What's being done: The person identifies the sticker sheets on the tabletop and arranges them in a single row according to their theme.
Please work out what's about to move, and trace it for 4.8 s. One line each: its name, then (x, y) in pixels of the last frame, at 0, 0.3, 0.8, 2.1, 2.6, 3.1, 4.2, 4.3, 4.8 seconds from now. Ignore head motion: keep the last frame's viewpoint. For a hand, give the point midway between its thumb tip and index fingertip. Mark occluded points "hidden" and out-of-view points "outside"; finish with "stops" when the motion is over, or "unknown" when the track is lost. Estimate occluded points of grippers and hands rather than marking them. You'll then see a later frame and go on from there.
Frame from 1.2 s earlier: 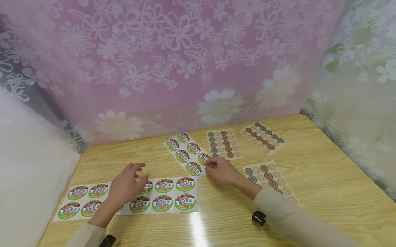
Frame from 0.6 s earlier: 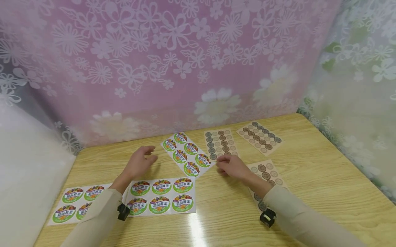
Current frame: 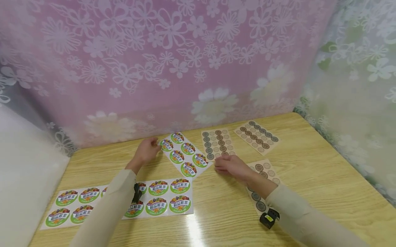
white sheet of green fruit stickers: (183, 154) (183, 154) (183, 154) (181, 155) (174, 155) (171, 154) stops
left hand: (164, 141) (167, 143) (171, 141) (168, 136) (158, 140) (154, 143) (150, 149) stops
right hand: (220, 161) (219, 161) (218, 161) (219, 161) (212, 163) (203, 165) (197, 156) stops

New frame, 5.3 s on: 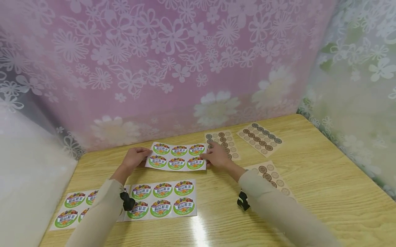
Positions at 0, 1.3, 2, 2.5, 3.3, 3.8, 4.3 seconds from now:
white sheet of green fruit stickers: (178, 156) (206, 182) (223, 184) (229, 187) stops
brown sheet of round stickers: (268, 185) (268, 185) (287, 185) stops
left hand: (156, 151) (181, 182) (198, 188) (202, 193) stops
right hand: (209, 149) (237, 173) (253, 175) (261, 178) (263, 181) (263, 180) (262, 178)

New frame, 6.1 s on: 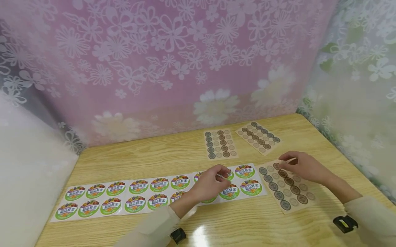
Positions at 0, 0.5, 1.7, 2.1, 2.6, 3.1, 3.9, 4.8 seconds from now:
brown sheet of round stickers: (286, 184) (286, 184) (288, 183) (288, 183) (288, 182) (280, 176) stops
left hand: (235, 178) (266, 182) (271, 173) (271, 174) (273, 165) (266, 158) (266, 157) (263, 160)
right hand: (282, 163) (290, 162) (285, 163) (287, 161) (290, 160) (285, 156) (283, 155) (281, 154)

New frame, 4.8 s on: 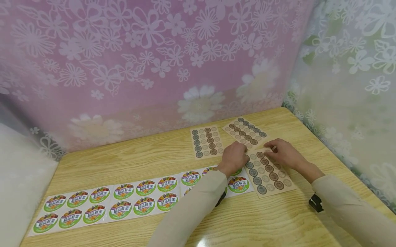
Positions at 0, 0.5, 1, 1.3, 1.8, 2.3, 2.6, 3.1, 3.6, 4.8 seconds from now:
left hand: (250, 157) (249, 156) (225, 139) (204, 133) (190, 134) (194, 133) (198, 131) stops
right hand: (268, 150) (268, 150) (267, 144) (257, 138) (234, 133) (222, 128) (220, 125) (219, 125) stops

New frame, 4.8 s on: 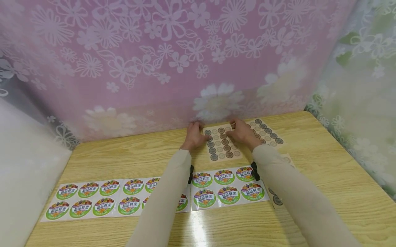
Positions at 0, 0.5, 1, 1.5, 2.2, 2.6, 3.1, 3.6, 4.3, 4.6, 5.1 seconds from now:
brown sheet of round stickers: (222, 143) (223, 146) (226, 144) (248, 143) (304, 163) (320, 170) (333, 176) (333, 177) (326, 175) stops
left hand: (211, 132) (210, 133) (212, 127) (229, 125) (277, 145) (294, 154) (308, 160) (310, 158) (305, 154) (290, 145) (247, 133)
right hand: (232, 127) (232, 127) (236, 120) (254, 117) (302, 133) (320, 141) (332, 147) (332, 149) (331, 149) (333, 148) (313, 142)

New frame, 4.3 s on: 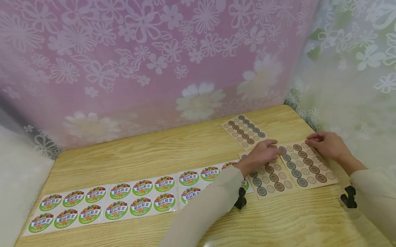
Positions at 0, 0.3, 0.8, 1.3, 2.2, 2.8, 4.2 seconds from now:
brown sheet of round stickers: (244, 131) (244, 131) (244, 131) (242, 132) (233, 133) (204, 143) (203, 142)
left hand: (284, 146) (270, 138) (230, 130) (212, 130) (192, 132) (187, 134) (192, 135)
right hand: (309, 140) (310, 139) (292, 134) (258, 130) (240, 133) (211, 144) (209, 127)

